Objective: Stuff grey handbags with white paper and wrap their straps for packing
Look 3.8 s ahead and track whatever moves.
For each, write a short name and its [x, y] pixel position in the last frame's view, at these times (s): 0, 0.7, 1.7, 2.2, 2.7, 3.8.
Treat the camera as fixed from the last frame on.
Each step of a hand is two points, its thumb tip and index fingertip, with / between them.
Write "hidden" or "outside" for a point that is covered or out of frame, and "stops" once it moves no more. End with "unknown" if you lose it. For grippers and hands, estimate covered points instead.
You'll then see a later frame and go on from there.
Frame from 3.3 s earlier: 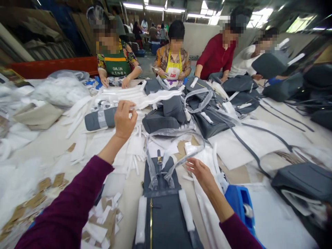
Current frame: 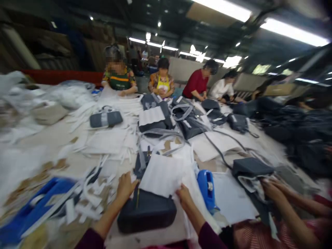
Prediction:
grey handbag with straps: [146, 199] [148, 201] [147, 201] [147, 204] [149, 205] [148, 196]
white foam sheet: [162, 176] [146, 186] [146, 187] [144, 191] [146, 193] [144, 194]
left hand: [137, 183]/[135, 175] [128, 204]/[131, 190] [127, 180]/[128, 177] [126, 188]/[130, 179] [148, 190]/[156, 182] [147, 191]/[154, 182]
right hand: [173, 187]/[173, 182] [165, 194]/[162, 186] [164, 197]/[160, 195] [164, 200]/[161, 201] [168, 173]/[168, 174] [174, 133]/[175, 133]

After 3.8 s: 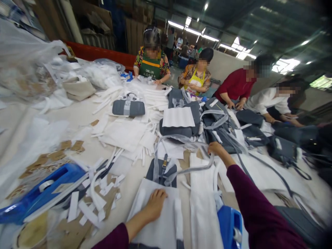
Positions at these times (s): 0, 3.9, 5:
grey handbag with straps: [157, 211] [169, 239] hidden
white foam sheet: [156, 216] outside outside
left hand: [159, 209]/[168, 199] outside unknown
right hand: [206, 147]/[207, 148] [189, 228]/[185, 219] unknown

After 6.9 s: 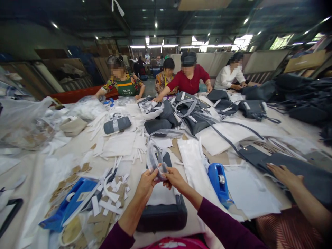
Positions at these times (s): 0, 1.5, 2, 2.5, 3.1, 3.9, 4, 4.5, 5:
grey handbag with straps: [162, 199] hidden hidden [156, 195] [162, 199] [160, 194] [160, 193] [160, 190] [159, 189]

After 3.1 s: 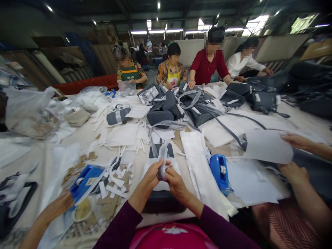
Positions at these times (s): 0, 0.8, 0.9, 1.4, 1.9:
grey handbag with straps: [164, 185] [162, 181] [162, 181] [162, 178] [161, 177]
right hand: [166, 179]/[163, 183] [162, 177]/[161, 177] [163, 177]/[162, 178] [164, 177]/[163, 176] [166, 176]/[163, 174]

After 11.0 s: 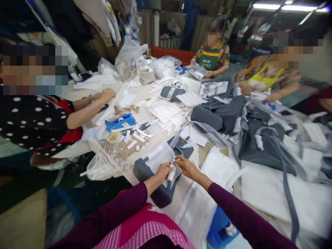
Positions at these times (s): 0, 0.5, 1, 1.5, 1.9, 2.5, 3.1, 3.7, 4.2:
small white foam strap wrap: [172, 172] [176, 167] [176, 167] [175, 167] [174, 166] [171, 166] [175, 164] stops
piece of clear tape: hidden hidden [222, 248] [190, 200] [173, 176] [171, 165] hidden hidden hidden
left hand: [175, 169]/[174, 168] [177, 168]/[176, 167] [177, 169]/[176, 168] [176, 168]/[173, 162] [175, 168]/[170, 162] [174, 168]/[171, 163] [175, 168]/[173, 165] stops
right hand: [181, 166]/[172, 164] [240, 246]/[237, 245] outside unknown

